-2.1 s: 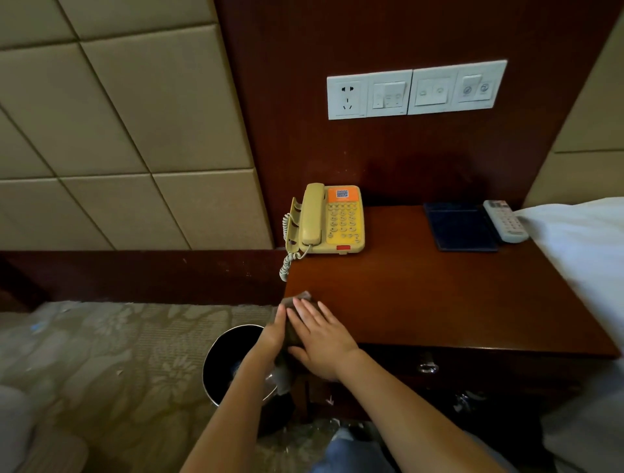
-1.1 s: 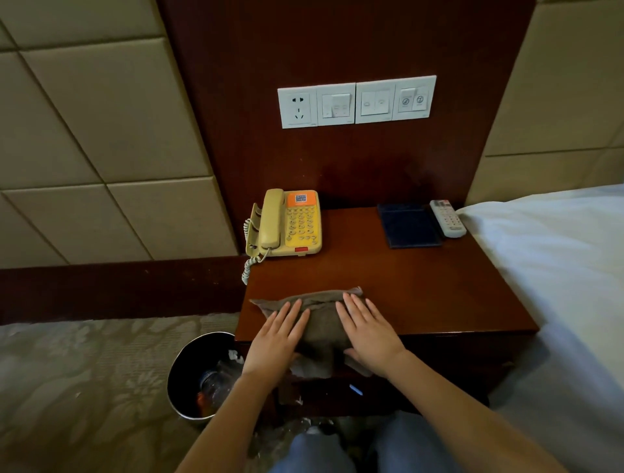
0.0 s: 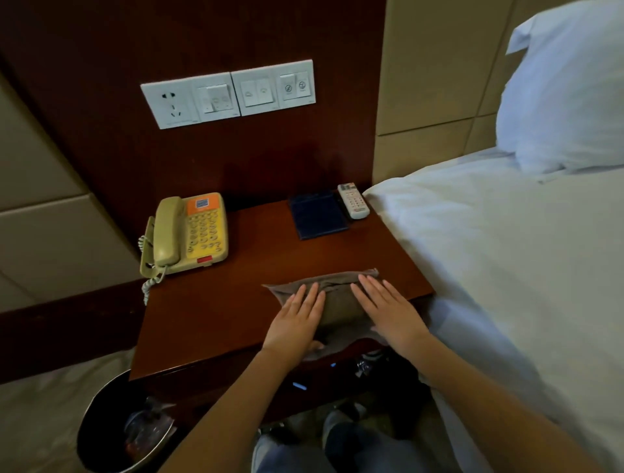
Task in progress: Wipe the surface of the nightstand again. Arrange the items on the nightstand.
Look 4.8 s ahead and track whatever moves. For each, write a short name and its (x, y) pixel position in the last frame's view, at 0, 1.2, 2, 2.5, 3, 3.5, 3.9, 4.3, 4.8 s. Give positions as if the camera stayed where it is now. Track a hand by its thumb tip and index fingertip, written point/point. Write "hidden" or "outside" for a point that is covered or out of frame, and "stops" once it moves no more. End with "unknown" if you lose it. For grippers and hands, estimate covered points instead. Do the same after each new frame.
gray-brown rag: (336, 312) (303, 303) (313, 287) stops
dark blue notepad holder: (318, 215) (318, 215) (318, 215) (316, 213) (255, 223) stops
thin black pencil: hidden hidden hidden hidden (330, 197) (330, 197) (327, 198) (324, 200) (286, 210)
left hand: (325, 340)/(322, 285) (264, 290)/(283, 288) (288, 230)/(281, 225) (298, 211)/(297, 220) (255, 256)/(246, 244) (238, 251)/(238, 253) (239, 249)/(236, 248) (244, 249)/(244, 235) (232, 237)/(238, 222)
right hand: (362, 323)/(351, 276) (329, 282)/(329, 282) (331, 233)/(334, 229) (337, 213)/(334, 219) (276, 229)/(275, 236) (317, 216)/(319, 210) (330, 222)/(341, 205) (333, 216)/(335, 213) (241, 240)/(243, 243)

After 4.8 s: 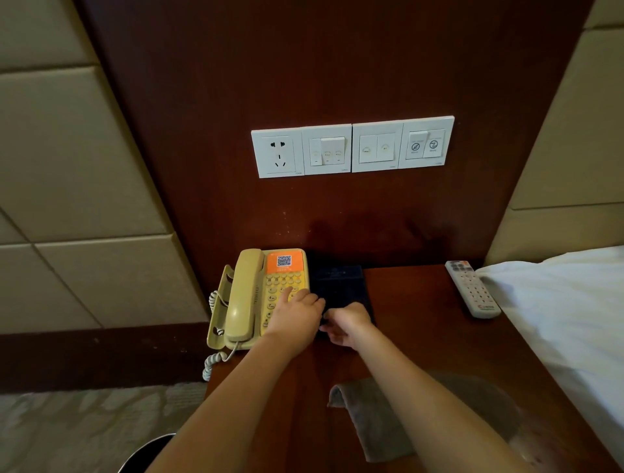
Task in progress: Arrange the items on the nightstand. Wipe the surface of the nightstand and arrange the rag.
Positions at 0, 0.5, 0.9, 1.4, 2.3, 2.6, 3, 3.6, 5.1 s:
gray-brown rag: (419, 415) (419, 415) (419, 415) (419, 415) (482, 358) (445, 291) (442, 288) (494, 394) (494, 364)
white remote control: (473, 289) (471, 286) (401, 288) (380, 293) stops
thin black pencil: (387, 292) (334, 300) stops
left hand: (315, 313)/(323, 293) (326, 314)/(329, 297) (325, 318)/(328, 299) (348, 328)/(350, 301) (479, 357)/(462, 323) (445, 293)/(431, 270) (442, 289)/(430, 267) (496, 399)/(466, 359) (501, 368)/(481, 333)
right hand: (324, 317)/(325, 320) (458, 305)/(472, 280) (390, 307)/(408, 288) (387, 318)/(395, 293) (484, 350)/(478, 322) (450, 286)/(446, 270) (447, 284)/(443, 269) (496, 397)/(495, 359) (502, 370)/(514, 340)

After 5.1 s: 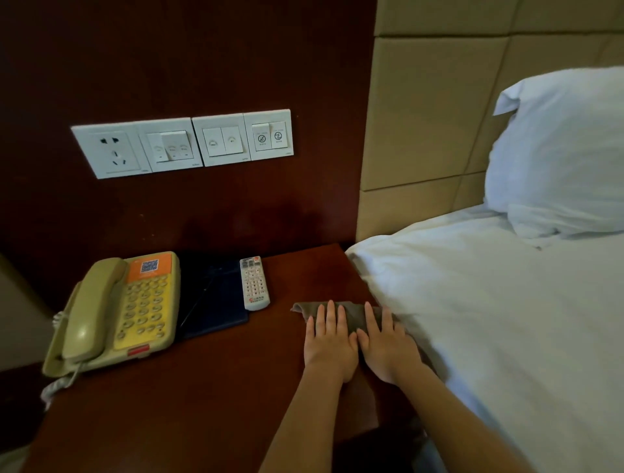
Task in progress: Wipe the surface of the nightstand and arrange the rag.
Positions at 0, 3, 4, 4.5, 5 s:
gray-brown rag: (355, 326) (391, 398) (253, 430) (176, 418) (102, 445)
left hand: (353, 327)/(339, 301) (380, 433)/(394, 375) outside/(210, 408) (163, 415)/(141, 392) (59, 448)/(54, 429)
right hand: (357, 329)/(367, 302) (408, 387)/(402, 406) (222, 440)/(259, 382) (157, 464)/(159, 409) outside/(62, 441)

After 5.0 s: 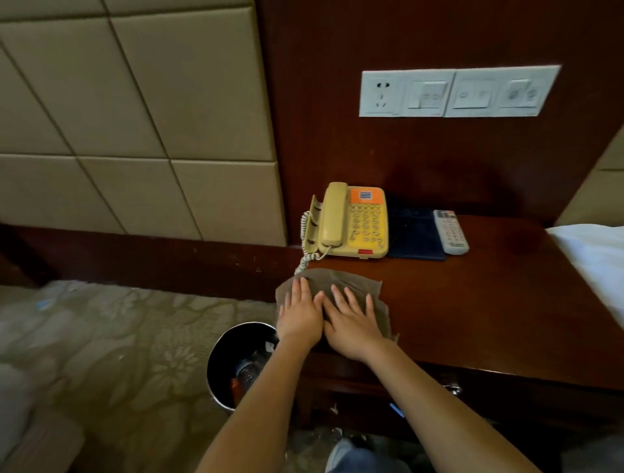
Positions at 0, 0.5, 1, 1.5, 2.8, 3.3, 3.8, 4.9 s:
gray-brown rag: (331, 304) (336, 289) (328, 327) (322, 338) (442, 352) (345, 336) (489, 354) (415, 345)
left hand: (317, 293)/(305, 283) (309, 274)/(309, 288) (303, 314)/(309, 340) (310, 357)/(287, 312) (436, 371)/(452, 322) (343, 359)/(346, 303) (506, 378)/(499, 319) (417, 369)/(408, 315)
right hand: (319, 317)/(318, 290) (307, 309)/(312, 275) (299, 357)/(304, 312) (324, 365)/(304, 318) (467, 389)/(456, 333) (367, 353)/(356, 312) (516, 381)/(508, 330) (437, 372)/(423, 327)

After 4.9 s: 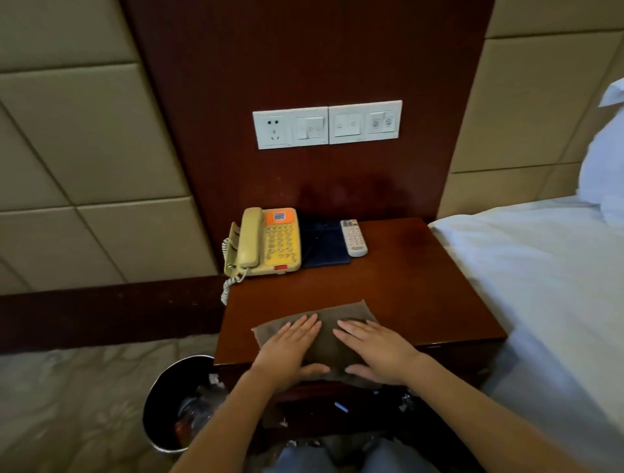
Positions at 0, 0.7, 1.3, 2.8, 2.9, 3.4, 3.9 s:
gray-brown rag: (327, 341) (320, 329) (312, 229) (318, 322) (318, 323) (321, 325) (298, 294)
left hand: (329, 362)/(320, 317) (271, 295)/(267, 294) (255, 207)/(251, 207) (267, 346)/(268, 339) (276, 355)/(269, 350) (271, 307)/(265, 306) (288, 241)/(296, 255)
right hand: (345, 360)/(332, 324) (360, 276)/(360, 275) (375, 192)/(374, 192) (376, 316)/(375, 315) (375, 322)/(376, 323) (356, 290)/(357, 286) (291, 257)/(286, 257)

